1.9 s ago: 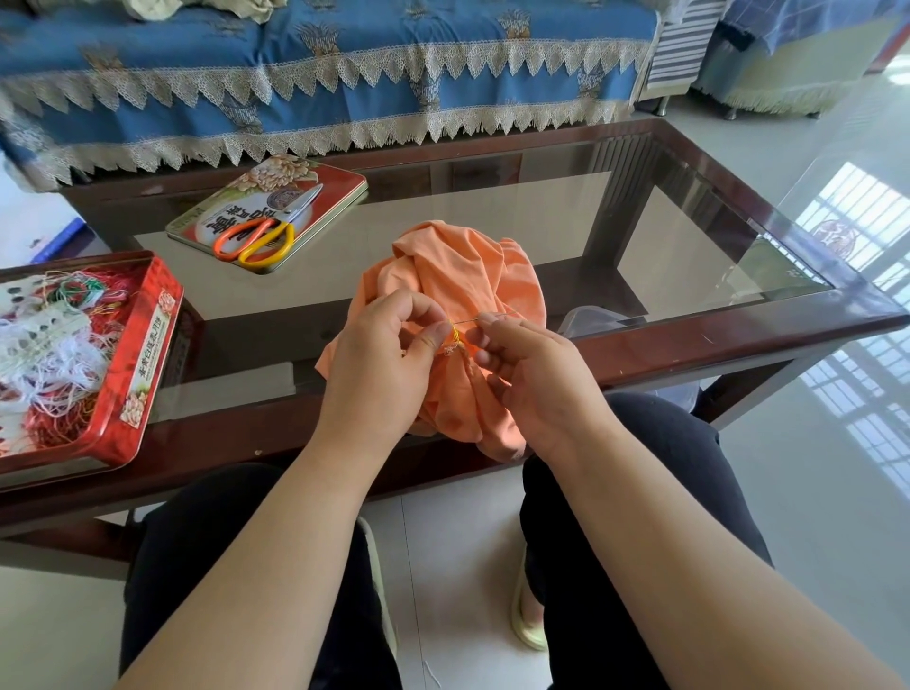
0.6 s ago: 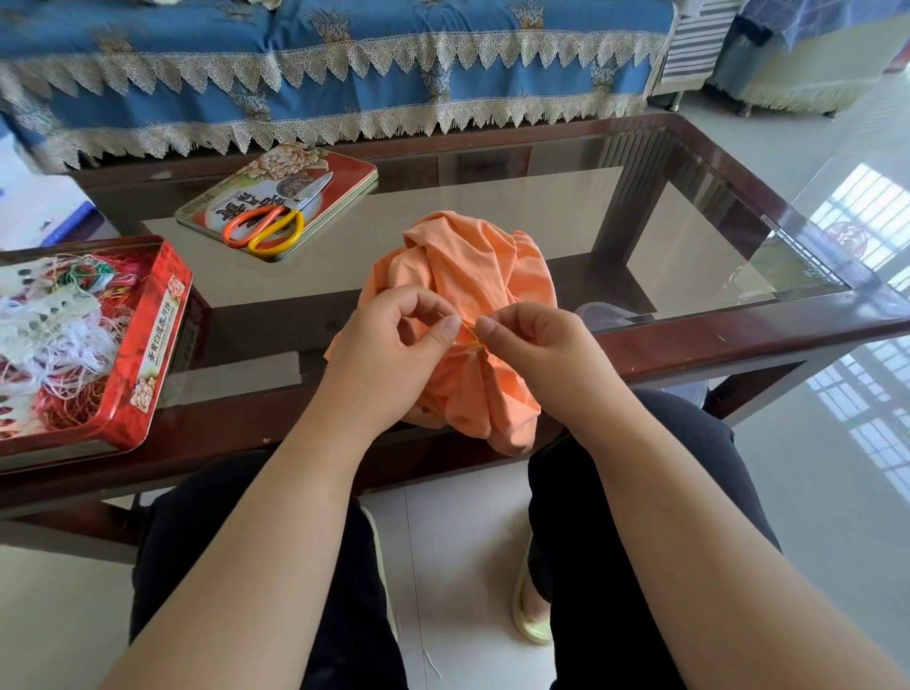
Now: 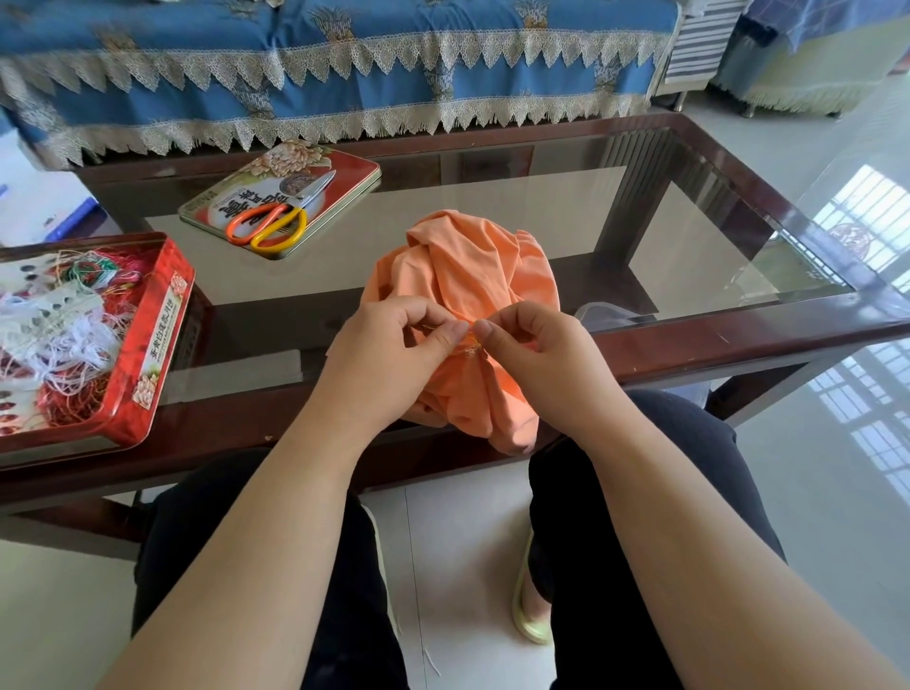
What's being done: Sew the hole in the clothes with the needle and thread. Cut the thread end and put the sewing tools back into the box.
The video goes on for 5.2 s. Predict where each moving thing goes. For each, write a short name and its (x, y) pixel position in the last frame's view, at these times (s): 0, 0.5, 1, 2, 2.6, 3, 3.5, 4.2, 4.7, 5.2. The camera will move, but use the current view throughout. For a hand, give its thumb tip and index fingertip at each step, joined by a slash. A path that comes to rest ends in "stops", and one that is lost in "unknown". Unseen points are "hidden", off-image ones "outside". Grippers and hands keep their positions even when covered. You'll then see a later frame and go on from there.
orange garment: (462, 306) (462, 306) (462, 306) (462, 306) (462, 317) (465, 318) (461, 317) (454, 336) (430, 317) (394, 333)
sewing needle: hidden (472, 298) (485, 299) (498, 292) (541, 292) (569, 280) (563, 288) (383, 210) (261, 157) hidden
yellow thread: (471, 334) (470, 313) (476, 320) (476, 324) (486, 347) (496, 347) (496, 345) (389, 271) (326, 227) (259, 246)
left hand: (465, 314)/(463, 322) (461, 287)/(460, 294) (482, 295)/(474, 294) (487, 351)/(487, 352) (470, 374)/(479, 381) (470, 371)/(474, 380) (480, 371)/(479, 384) (468, 245)/(470, 258) (270, 174)/(292, 172) (186, 211)/(202, 198)
right hand: (477, 318)/(480, 340) (489, 289)/(474, 310) (489, 291)/(486, 315) (521, 274)/(513, 308) (566, 269)/(544, 272) (588, 260)/(563, 266) (595, 263)/(572, 269) (503, 183)/(478, 202) (367, 272)/(389, 271) (246, 214)/(245, 200)

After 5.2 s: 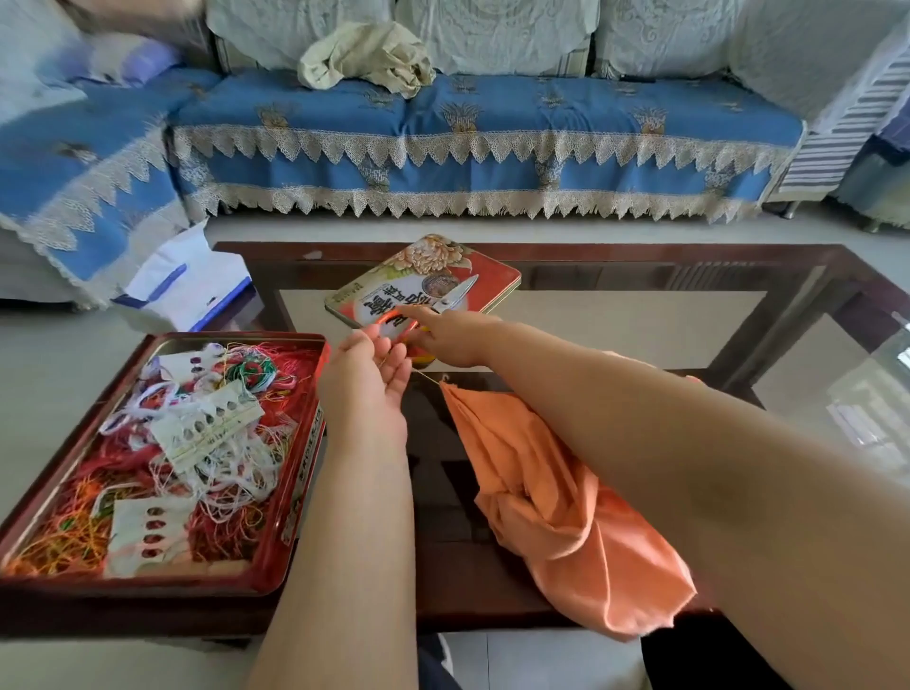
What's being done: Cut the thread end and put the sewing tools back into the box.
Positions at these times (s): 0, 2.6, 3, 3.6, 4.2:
orange garment: (569, 505) (642, 504) (643, 505) (632, 509) (577, 442)
scissors with orange and yellow handles: (431, 313) (553, 401) (570, 389) (591, 373) (567, 363)
sewing needle: hidden hidden (472, 314) (473, 319) (444, 324)
yellow thread: (428, 377) (505, 334) (507, 347) (519, 357) hidden
left hand: (365, 333)/(384, 325) (470, 336)/(500, 351) (477, 323)/(495, 329) (476, 331)/(492, 347) (446, 338)/(460, 356)
right hand: (405, 328)/(400, 307) (613, 382)/(510, 490) unknown

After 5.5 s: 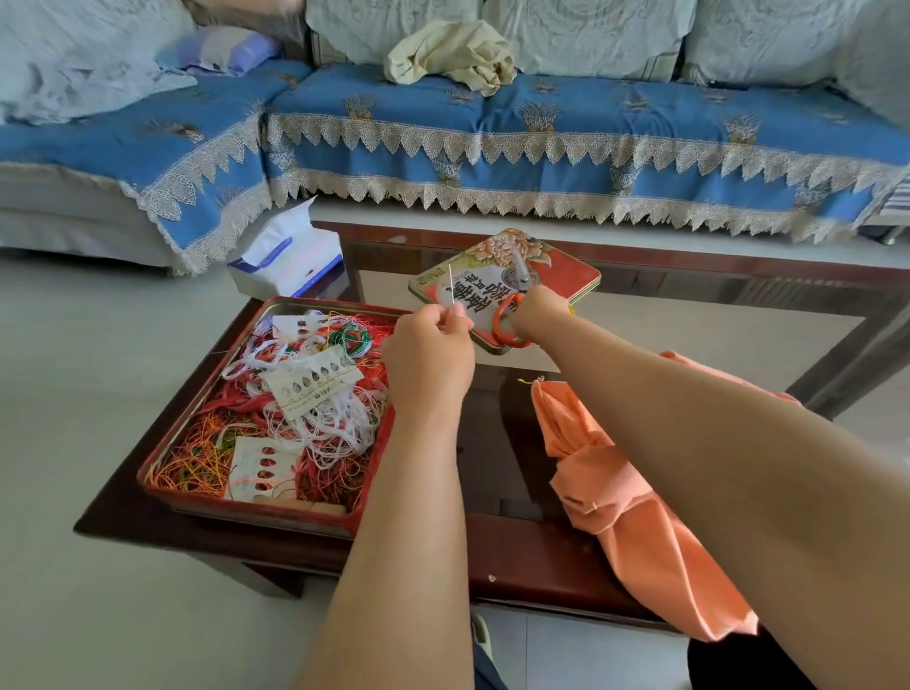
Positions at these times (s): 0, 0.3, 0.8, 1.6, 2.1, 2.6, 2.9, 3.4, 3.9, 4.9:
sewing needle: (452, 285) (467, 293) (421, 302) (276, 320) (182, 332) (209, 329) (225, 328) (254, 326) (346, 352) (542, 406)
yellow thread: hidden hidden (471, 386) (376, 369) (330, 361) (326, 388) stops
wooden needle case tube: (280, 502) (280, 502) (280, 502) (280, 502) (280, 502) (287, 468) (292, 446) (300, 408) (345, 385) (543, 447)
wooden needle case cap: (326, 509) (326, 509) (326, 509) (326, 509) (326, 509) (325, 468) (324, 441) (323, 395) (364, 371) (587, 444)
left hand: (450, 297)/(466, 320) (469, 307)/(480, 321) (444, 305)/(446, 309) (260, 340)/(279, 361) (180, 352)/(202, 362) (236, 372)/(233, 365) (236, 373)/(257, 370) (265, 345)/(288, 346) (372, 378)/(369, 394) (569, 452)/(568, 445)
right hand: (515, 316)/(522, 320) (539, 302)/(535, 302) (445, 330)/(448, 341) (305, 365)/(305, 377) (332, 352)/(334, 342) (320, 481)/(313, 489) (326, 481)/(337, 489) (312, 371)/(322, 388) (363, 344)/(368, 358) (592, 394)/(578, 443)

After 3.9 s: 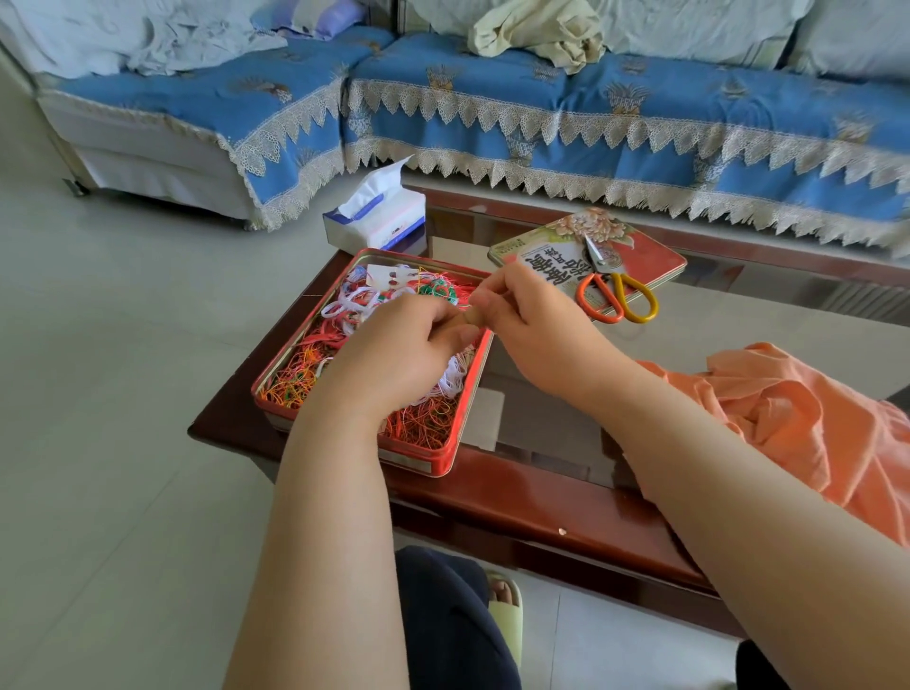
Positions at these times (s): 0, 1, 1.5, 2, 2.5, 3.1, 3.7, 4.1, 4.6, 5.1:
sewing needle: (459, 295) (648, 369) (648, 372) (647, 374) (637, 379) (649, 374) (662, 369) (676, 381) hidden hidden
wooden needle case tube: (452, 327) (650, 408) (665, 420) (657, 414) (647, 421) (695, 394) (624, 362) (632, 375) (631, 388) (681, 393)
wooden needle case cap: (473, 316) (695, 410) (694, 421) (687, 416) (672, 422) (724, 415) (750, 400) (767, 393) (792, 383) (821, 371)
left hand: (482, 323)/(472, 339) (672, 417)/(669, 410) (690, 428)/(666, 428) (680, 419)/(665, 415) (670, 429)/(652, 430) (715, 401)/(739, 390) (642, 372)/(645, 339) (641, 389)/(655, 355) (651, 399)/(656, 369) (719, 406)/(693, 384)
right hand: (476, 289)/(477, 304) (713, 359)/(679, 411) (688, 379)/(685, 413) (688, 378)/(684, 419) (669, 384)/(667, 390) (693, 362)/(687, 395) (698, 377)/(690, 380) (697, 382)/(688, 380) (702, 384)/(692, 382) (756, 331)/(765, 340)

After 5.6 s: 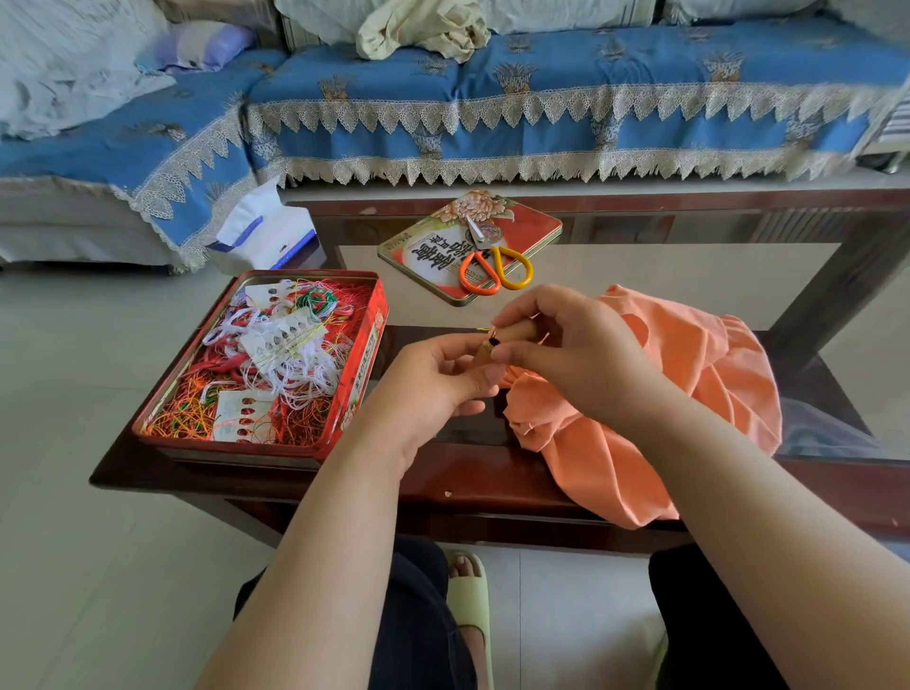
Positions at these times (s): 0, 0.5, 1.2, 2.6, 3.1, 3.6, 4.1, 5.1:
wooden needle case tube: (483, 354) (472, 361) (467, 373) (449, 373) (431, 375) (368, 365) (306, 376) (246, 449)
wooden needle case cap: (518, 331) (514, 337) (495, 367) (491, 367) (473, 371) (404, 365) (347, 374) (289, 455)
left hand: (504, 366)/(505, 341) (493, 369)/(499, 346) (486, 386)/(496, 359) (458, 385)/(472, 368) (438, 387)/(457, 372) (369, 369)/(382, 348) (302, 380)/(317, 358) (477, 327)/(483, 321)
right hand: (494, 349)/(496, 322) (491, 353)/(491, 327) (481, 332)/(519, 382) (493, 328)/(502, 400) (450, 367)/(461, 373) (375, 353)/(402, 352) (363, 312)/(392, 361) (488, 266)/(498, 283)

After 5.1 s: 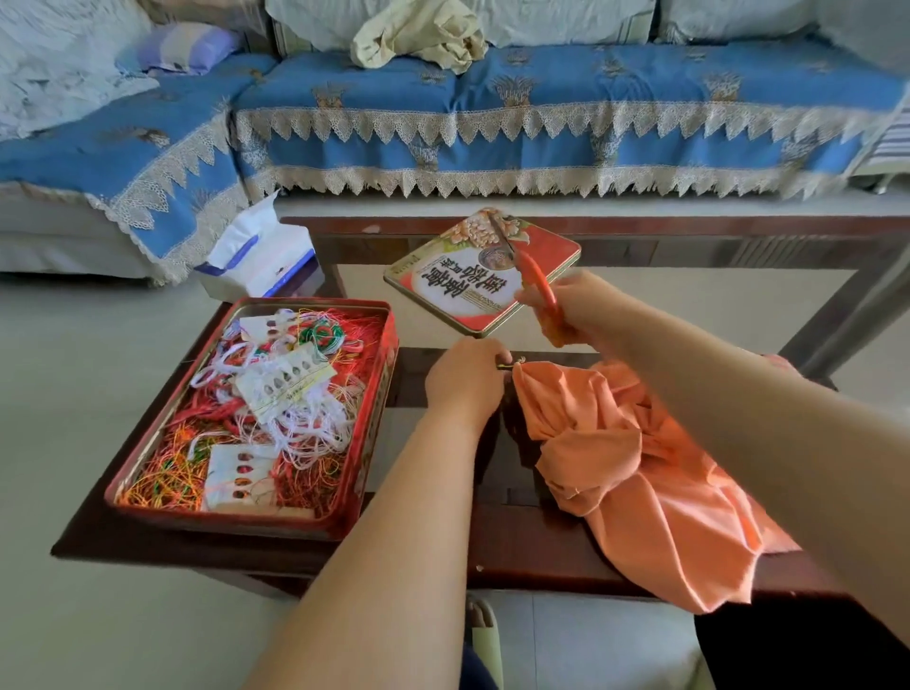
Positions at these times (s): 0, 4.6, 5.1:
orange garment: (647, 477) (700, 448) (702, 447)
left hand: (502, 364)/(507, 357) (509, 309)/(527, 320) (524, 305)/(528, 324)

